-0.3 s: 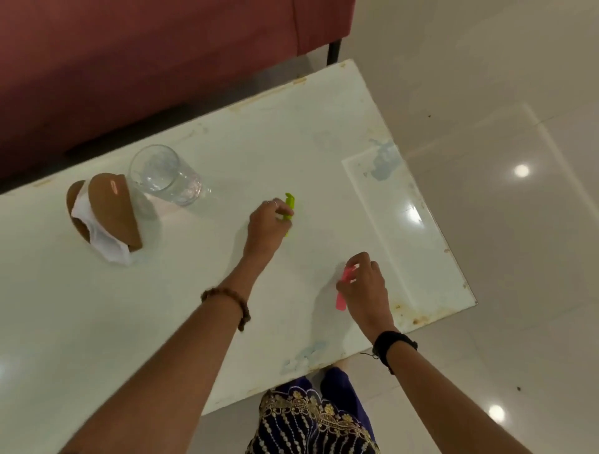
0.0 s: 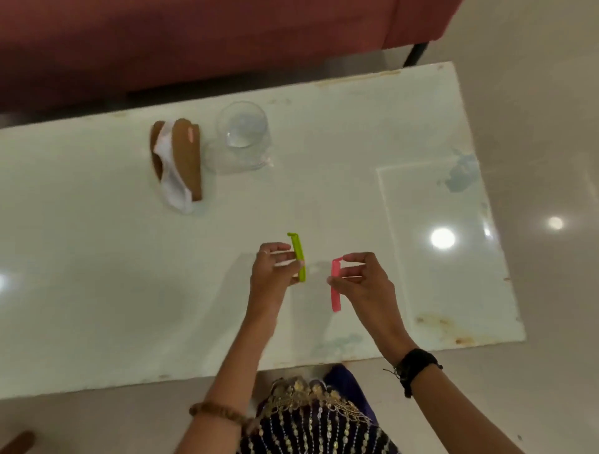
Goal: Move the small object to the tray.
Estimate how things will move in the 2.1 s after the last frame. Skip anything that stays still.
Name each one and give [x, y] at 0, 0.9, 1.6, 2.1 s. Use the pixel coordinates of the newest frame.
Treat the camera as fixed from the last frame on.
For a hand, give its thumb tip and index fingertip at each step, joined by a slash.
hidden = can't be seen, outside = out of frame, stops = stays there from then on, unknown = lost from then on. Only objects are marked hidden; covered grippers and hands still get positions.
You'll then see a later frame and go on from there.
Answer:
green bag clip: [299, 256] outside outside outside
pink bag clip: [336, 285] outside outside outside
left hand: [299, 262]/[290, 249] outside outside outside
right hand: [329, 275]/[341, 259] outside outside outside

